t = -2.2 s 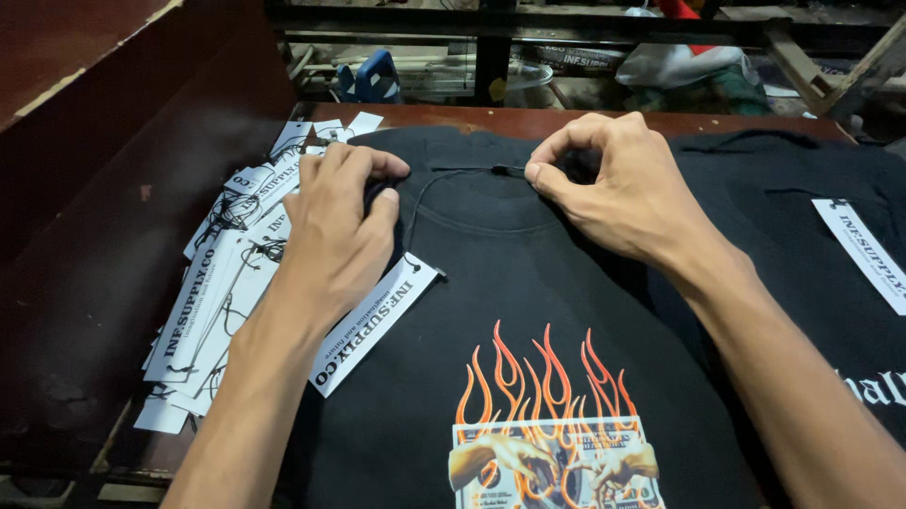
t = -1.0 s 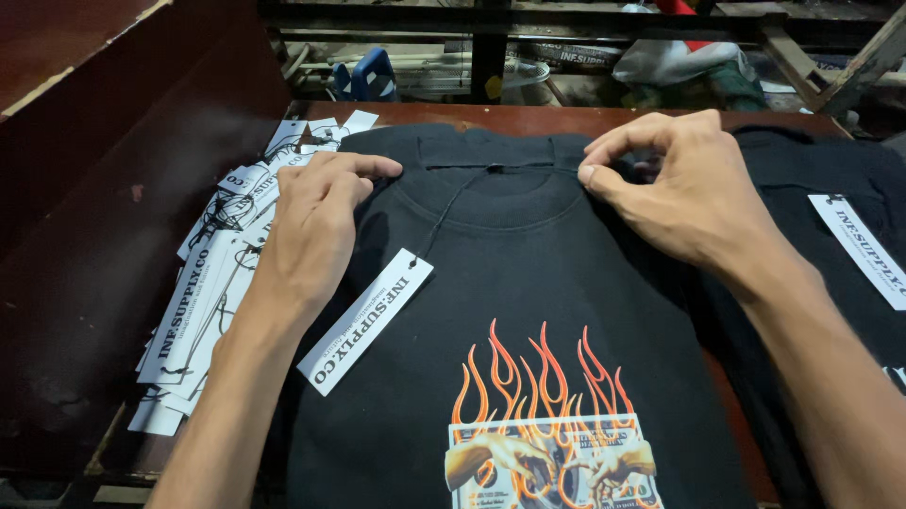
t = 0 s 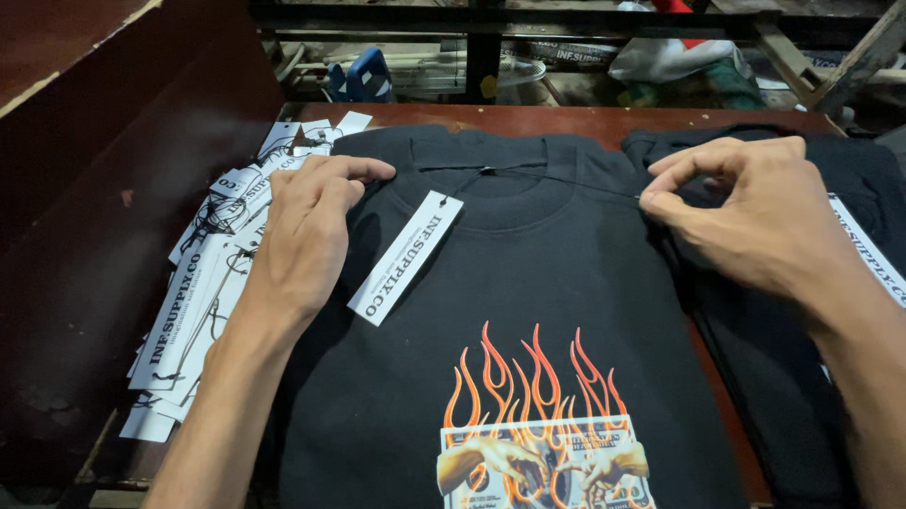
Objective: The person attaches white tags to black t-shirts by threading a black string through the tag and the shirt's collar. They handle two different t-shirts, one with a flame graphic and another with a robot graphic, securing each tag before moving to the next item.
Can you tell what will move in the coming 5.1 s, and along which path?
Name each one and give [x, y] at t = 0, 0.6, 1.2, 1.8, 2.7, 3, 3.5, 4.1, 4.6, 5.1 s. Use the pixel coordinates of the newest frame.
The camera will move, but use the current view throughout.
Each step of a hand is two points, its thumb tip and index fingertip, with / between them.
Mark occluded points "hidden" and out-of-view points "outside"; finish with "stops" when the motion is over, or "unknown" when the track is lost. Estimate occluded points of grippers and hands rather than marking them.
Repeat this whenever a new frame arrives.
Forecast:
black t-shirt with flame graphic: [498, 346] [498, 346] [498, 346] [496, 360] [510, 360] [521, 368] [574, 317] [533, 356] [530, 370] [553, 461]
white tag with black string: [405, 257] [430, 219] [470, 227] stops
left hand: [342, 183]/[397, 179] [339, 192]/[394, 176] [340, 202]/[292, 174] [284, 162]/[275, 128] [377, 259]/[344, 231] [371, 247]/[320, 240] [427, 253]/[380, 240] [396, 298]/[387, 294] [362, 351]/[309, 351] [338, 408]/[343, 399]
right hand: [656, 199]/[650, 206] [708, 213]/[697, 223] [630, 221]/[658, 191] [635, 223]/[640, 184] [624, 242]/[614, 258] [652, 218]/[644, 164] [746, 198]/[735, 120] [638, 263]/[674, 280] [690, 320]/[707, 249] [732, 341]/[708, 377]

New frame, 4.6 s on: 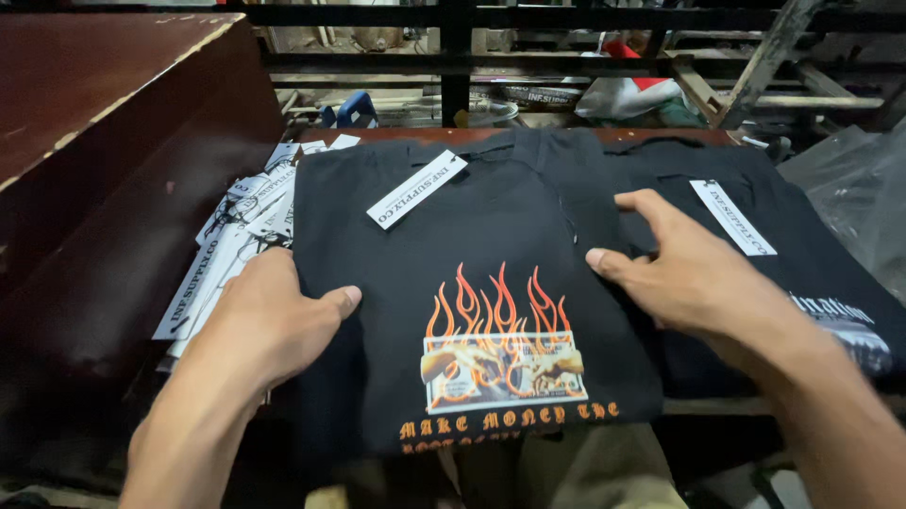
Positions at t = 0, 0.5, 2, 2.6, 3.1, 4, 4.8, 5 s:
black t-shirt with flame graphic: [474, 290] [476, 304] [501, 237] [489, 257] [479, 235] [755, 256] [761, 255] [754, 262]
left hand: [350, 288]/[308, 295] [333, 304]/[336, 309] [351, 228]/[391, 220] [337, 166]/[366, 213] [365, 166]/[358, 174] [651, 191]/[634, 175] [627, 163]/[619, 145] [618, 171]/[570, 172]
right hand: [594, 258]/[611, 212] [606, 253]/[597, 283] [675, 255]/[645, 266] [653, 178]/[599, 222] [567, 162]/[570, 167] [850, 182]/[841, 187] [857, 180]/[844, 167] [858, 195]/[835, 232]

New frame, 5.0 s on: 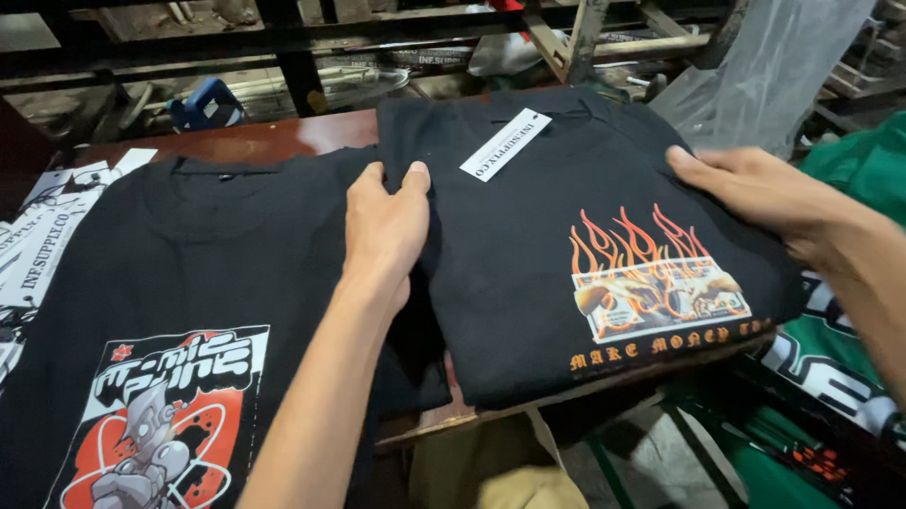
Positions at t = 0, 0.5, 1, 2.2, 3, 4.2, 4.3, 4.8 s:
white tag with black string: [505, 144] [505, 144] [505, 144] [505, 144] [527, 115] [471, 120] [473, 121] [479, 117]
left hand: [416, 166]/[382, 168] [410, 172]/[376, 175] [401, 132]/[374, 140] [386, 106]/[368, 102] [495, 146]/[524, 131] [536, 140]/[536, 118] [538, 140]/[539, 121] [549, 129]/[539, 122]
right hand: [668, 156]/[658, 195] [667, 196]/[668, 207] [642, 133]/[661, 133] [643, 102]/[665, 98] [618, 126]/[614, 109] [543, 111]/[542, 93] [549, 97]/[548, 87] [539, 88]/[527, 89]

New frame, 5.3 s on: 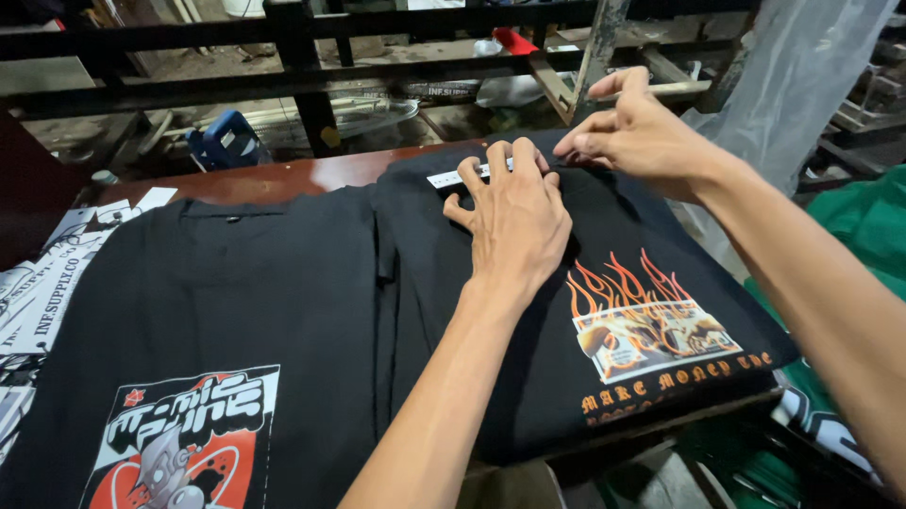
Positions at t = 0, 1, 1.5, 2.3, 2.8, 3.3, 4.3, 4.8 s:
black t-shirt with flame graphic: [595, 290] [595, 290] [595, 290] [588, 290] [589, 288] [564, 277] stops
white tag with black string: [474, 173] [476, 165] [523, 163] [561, 200] stops
left hand: [544, 180]/[539, 176] [534, 189]/[532, 170] [546, 191]/[511, 168] [456, 183]/[430, 183] [456, 163]/[424, 144] [534, 190]/[520, 158] [544, 268]/[479, 216] [598, 329]/[523, 252]
right hand: [579, 142]/[597, 107] [560, 157]/[578, 182] [551, 175]/[547, 174] [608, 167]/[629, 163] [642, 150]/[653, 135] [558, 176]/[549, 153] [584, 230]/[637, 172] [601, 270]/[624, 221]

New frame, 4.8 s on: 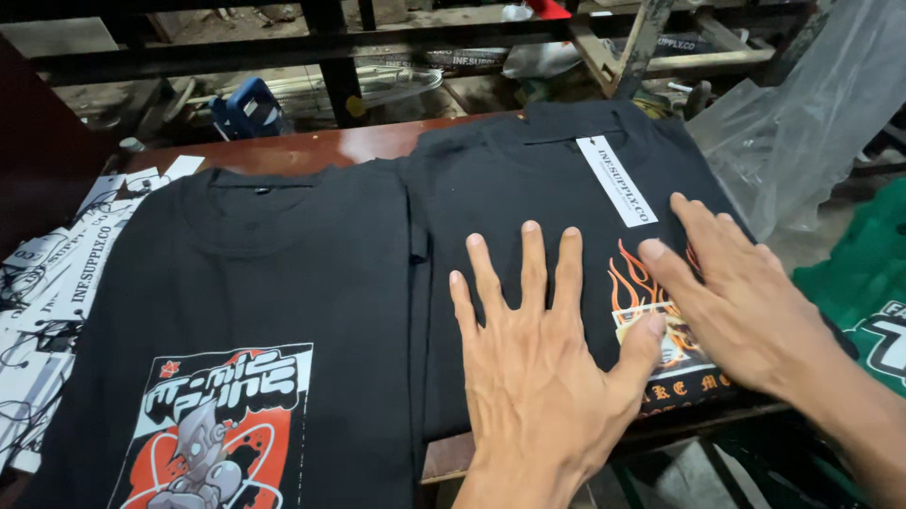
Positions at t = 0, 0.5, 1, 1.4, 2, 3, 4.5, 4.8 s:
left hand: [655, 319]/[571, 232] [555, 194]/[489, 154] [546, 196]/[470, 160] [524, 206]/[474, 176] [223, 295]/[229, 254] [140, 341]/[139, 303] outside outside
right hand: [652, 254]/[676, 202] [630, 175]/[655, 149] [624, 182]/[654, 151] [594, 206]/[652, 148] [591, 226]/[613, 179] [282, 279]/[277, 256] [46, 240]/[66, 248] [46, 242]/[68, 251]

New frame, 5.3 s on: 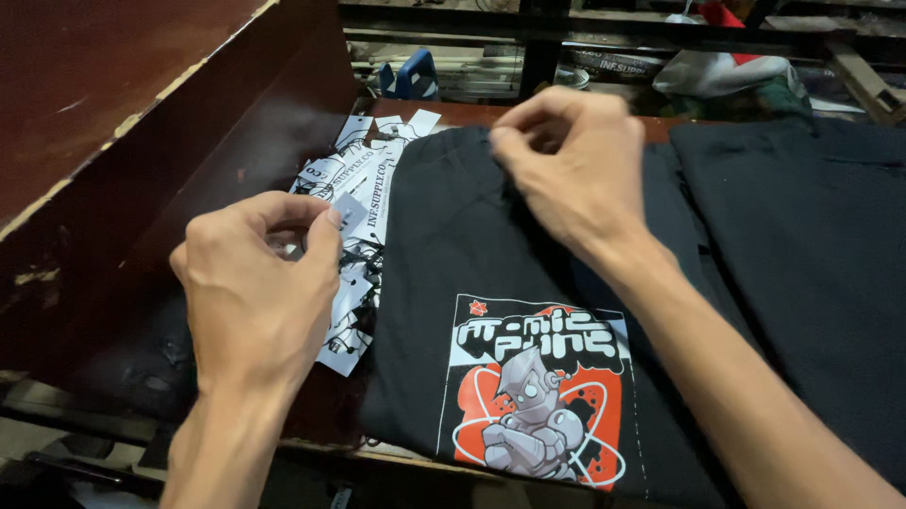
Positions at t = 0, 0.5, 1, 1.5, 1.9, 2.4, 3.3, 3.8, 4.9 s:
white tag with black string: [333, 229] [387, 254] [408, 245] [394, 256] [425, 263] [489, 262] [492, 278] [462, 272] [478, 239]
left hand: [330, 208]/[340, 231] [277, 268]/[305, 237] [422, 243]/[391, 281] [415, 246]/[406, 232] [446, 223]/[451, 223] [517, 227]/[510, 201] [521, 226]/[497, 253] [494, 227]/[494, 211] [529, 223]/[537, 235]
right hand: [502, 132]/[491, 138] [558, 156]/[549, 166] [447, 225]/[435, 217] [433, 236]/[426, 236] [491, 219]/[475, 229] [549, 202]/[545, 198] [519, 223]/[526, 204] [525, 237]/[523, 233] [545, 210]/[586, 206]

